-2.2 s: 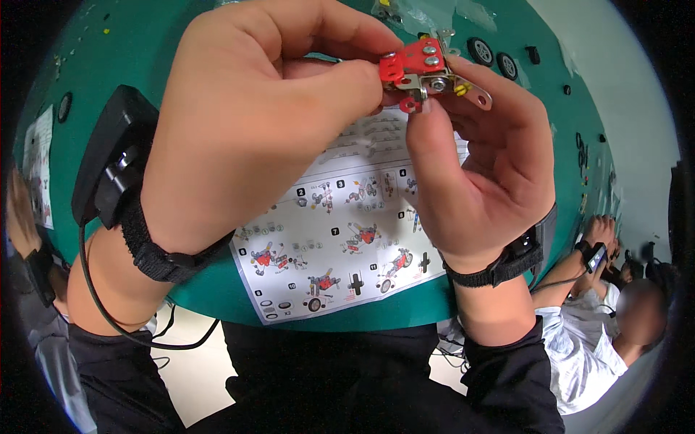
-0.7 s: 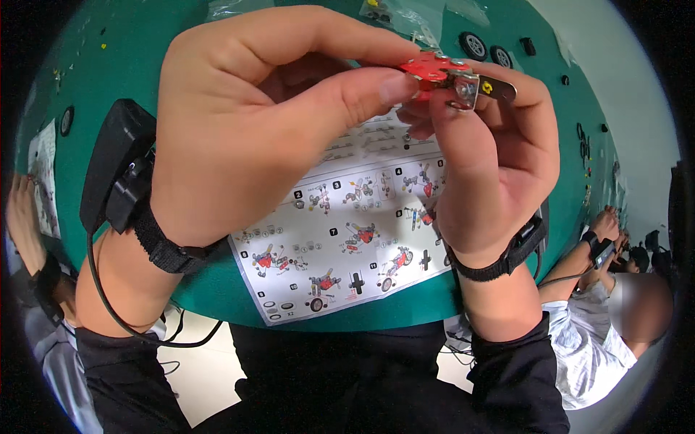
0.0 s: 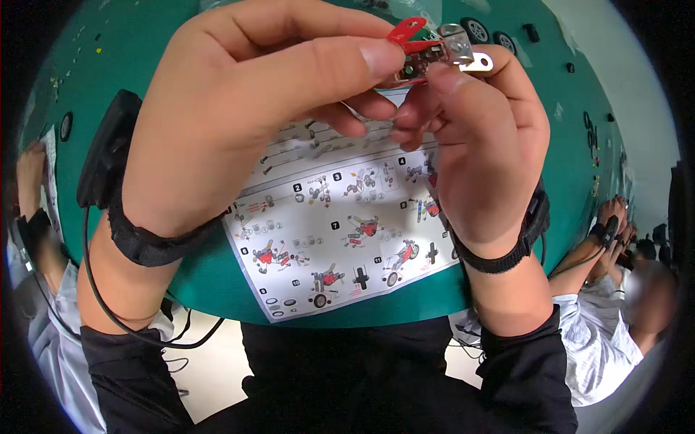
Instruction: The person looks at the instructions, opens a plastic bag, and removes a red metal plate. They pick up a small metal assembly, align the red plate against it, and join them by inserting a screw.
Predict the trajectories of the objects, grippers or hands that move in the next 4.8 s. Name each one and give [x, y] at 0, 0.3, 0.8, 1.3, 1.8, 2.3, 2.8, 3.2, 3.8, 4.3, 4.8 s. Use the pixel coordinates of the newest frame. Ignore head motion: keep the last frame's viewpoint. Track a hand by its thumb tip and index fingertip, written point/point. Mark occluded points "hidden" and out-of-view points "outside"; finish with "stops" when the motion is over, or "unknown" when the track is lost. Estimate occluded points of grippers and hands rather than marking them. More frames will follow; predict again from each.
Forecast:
red and silver metal assembly: [430, 54] [453, 39] [457, 34] [443, 35] [433, 34] [449, 26] [435, 30] [407, 77] [398, 82] [400, 66] [393, 62]
right hand: [449, 70]/[429, 60] [485, 66]/[457, 48] [479, 72]/[444, 50] [465, 80]/[441, 51] [457, 78]/[447, 41] [475, 77]/[471, 30] [467, 65]/[477, 24] [404, 114]/[447, 57] [421, 105]/[436, 60] [435, 78]/[412, 41] [400, 97]/[403, 35]

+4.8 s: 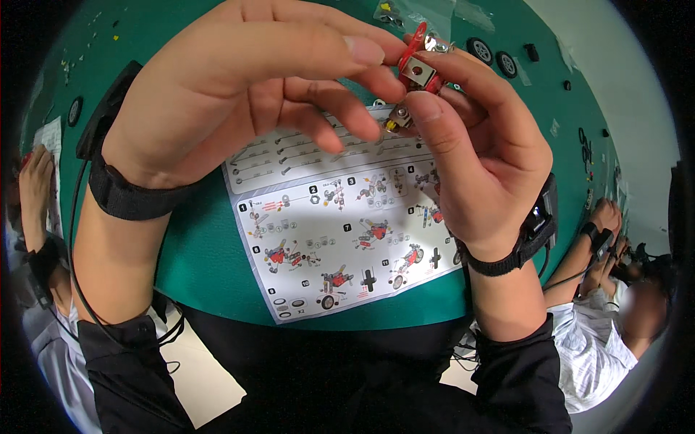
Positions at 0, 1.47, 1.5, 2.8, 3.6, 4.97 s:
red and silver metal assembly: [417, 76] [402, 142] [401, 144] [432, 98] [402, 68] [410, 47]
left hand: [345, 32]/[385, 51] [360, 159]/[341, 107] [360, 160]/[339, 107] [359, 144]/[410, 70] [327, 101]/[367, 28] [369, 64]/[383, 25]
right hand: [421, 109]/[427, 52] [430, 172]/[386, 112] [427, 177]/[387, 115] [421, 132]/[463, 125] [424, 128]/[485, 138] [562, 103]/[571, 80]

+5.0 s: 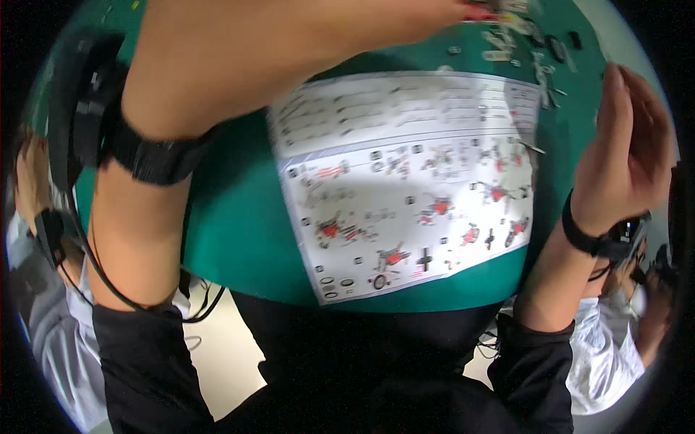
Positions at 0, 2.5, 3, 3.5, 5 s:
red and silver metal assembly: [489, 11] [498, 47] [498, 31] [474, 25] outside
left hand: [448, 20]/outside [415, 1]/outside [436, 11]/outside [457, 25]/outside outside
right hand: [610, 91]/[617, 71] [500, 81]/[495, 60] [514, 83]/[509, 55] [519, 77]/[519, 42] [491, 80]/[486, 59]

